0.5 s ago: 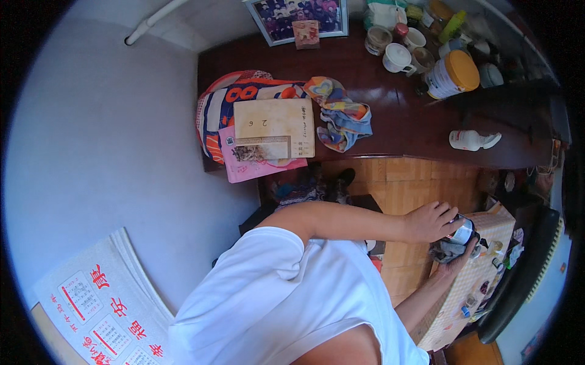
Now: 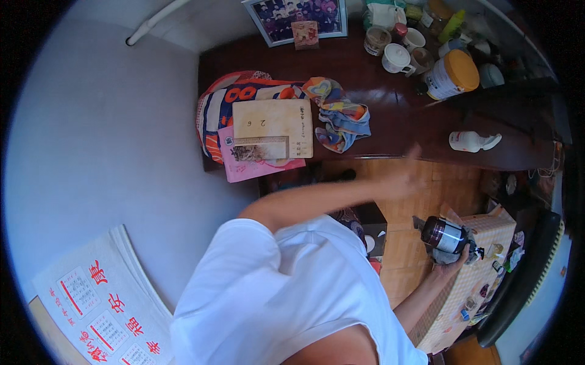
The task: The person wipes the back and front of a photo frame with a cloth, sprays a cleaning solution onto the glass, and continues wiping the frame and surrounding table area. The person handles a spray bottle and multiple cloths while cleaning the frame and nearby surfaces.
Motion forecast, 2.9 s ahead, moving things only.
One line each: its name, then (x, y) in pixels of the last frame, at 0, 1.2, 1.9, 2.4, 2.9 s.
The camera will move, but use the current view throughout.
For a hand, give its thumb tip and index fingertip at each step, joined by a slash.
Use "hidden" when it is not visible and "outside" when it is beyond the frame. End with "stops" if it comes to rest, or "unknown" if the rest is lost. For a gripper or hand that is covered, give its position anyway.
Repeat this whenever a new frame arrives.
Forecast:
dark pump bottle with pale label: (445, 235) (449, 235) (462, 236) (462, 233) (467, 242)
gray cloth: (445, 255) (451, 252) (453, 253) (458, 257) (465, 265)
left hand: (420, 183)/(411, 152) (440, 215)/(435, 241) (445, 247)/(460, 214) (453, 250)/(456, 230) (461, 256)/(461, 237)
right hand: (468, 247)/(464, 232) (473, 246)/(469, 224) (481, 246)/(475, 228) (484, 254)/(475, 228) (489, 257)/(484, 230)

